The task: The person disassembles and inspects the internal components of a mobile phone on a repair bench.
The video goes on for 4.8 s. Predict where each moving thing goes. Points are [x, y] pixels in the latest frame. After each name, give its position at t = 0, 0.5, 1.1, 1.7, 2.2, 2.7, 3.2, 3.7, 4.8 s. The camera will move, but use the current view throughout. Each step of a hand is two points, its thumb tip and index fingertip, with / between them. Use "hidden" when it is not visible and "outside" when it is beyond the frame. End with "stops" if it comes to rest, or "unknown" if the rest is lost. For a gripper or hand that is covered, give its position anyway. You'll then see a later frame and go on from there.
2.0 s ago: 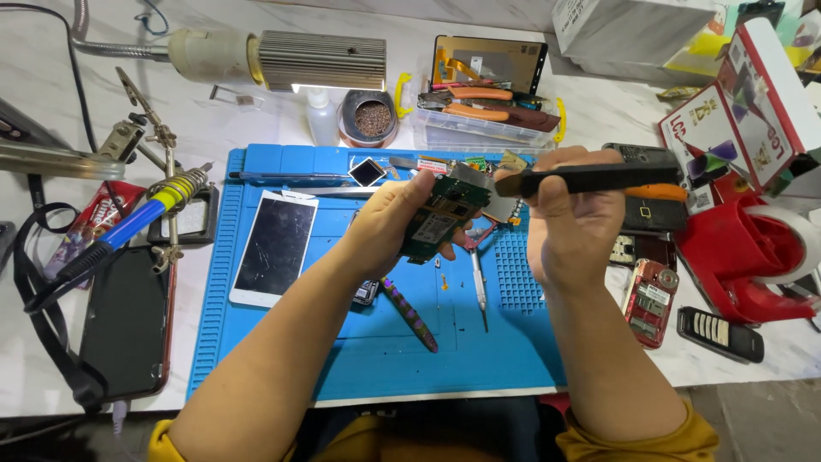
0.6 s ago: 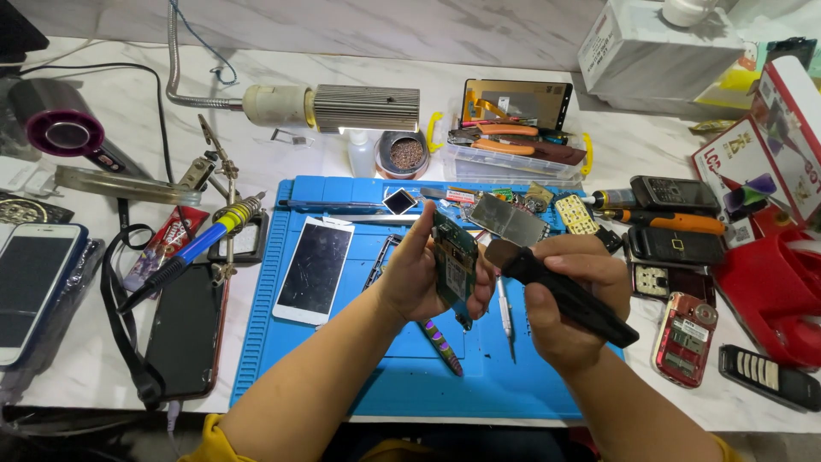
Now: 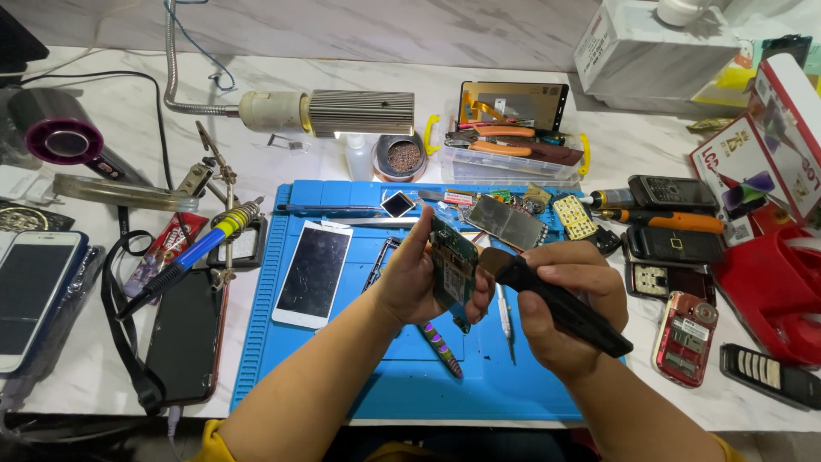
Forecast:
green phone circuit board: [453, 268] [464, 262] [458, 258] [454, 246] [456, 242] [465, 252] [469, 241] [485, 261] [459, 258]
black-handled brush: [555, 300] [559, 289] [562, 274] [552, 263] [545, 255] [549, 246] [550, 252] [583, 223] [533, 243]
left hand: [422, 215]/[484, 282] [418, 210]/[503, 252] [411, 209]/[498, 245] [394, 229]/[486, 223] [393, 226]/[486, 219] [410, 223]/[498, 232] [419, 211]/[509, 221] [504, 287]/[512, 250] [471, 282]/[489, 277]
right hand: [521, 290]/[545, 276] [523, 268]/[538, 260] [544, 267]/[562, 253] [528, 254]/[537, 242] [519, 247]/[534, 229] [510, 242]/[532, 229] [523, 237]/[538, 224] [586, 205]/[558, 204] [489, 245]/[486, 236]

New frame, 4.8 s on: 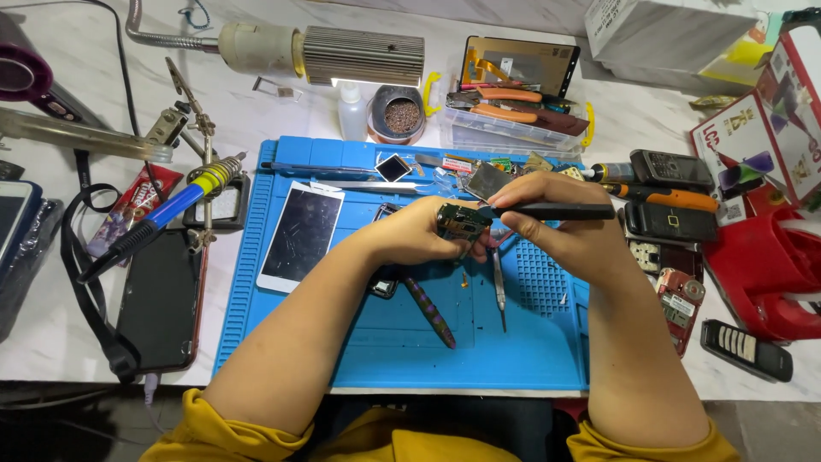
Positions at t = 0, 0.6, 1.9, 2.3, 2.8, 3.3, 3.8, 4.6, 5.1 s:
black-handled brush: [545, 210] [548, 217] [553, 202] [552, 198] [544, 200] [555, 199] [552, 210] [550, 205] [553, 195]
left hand: [472, 250]/[491, 245] [474, 254]/[490, 251] [475, 256]/[490, 261] stops

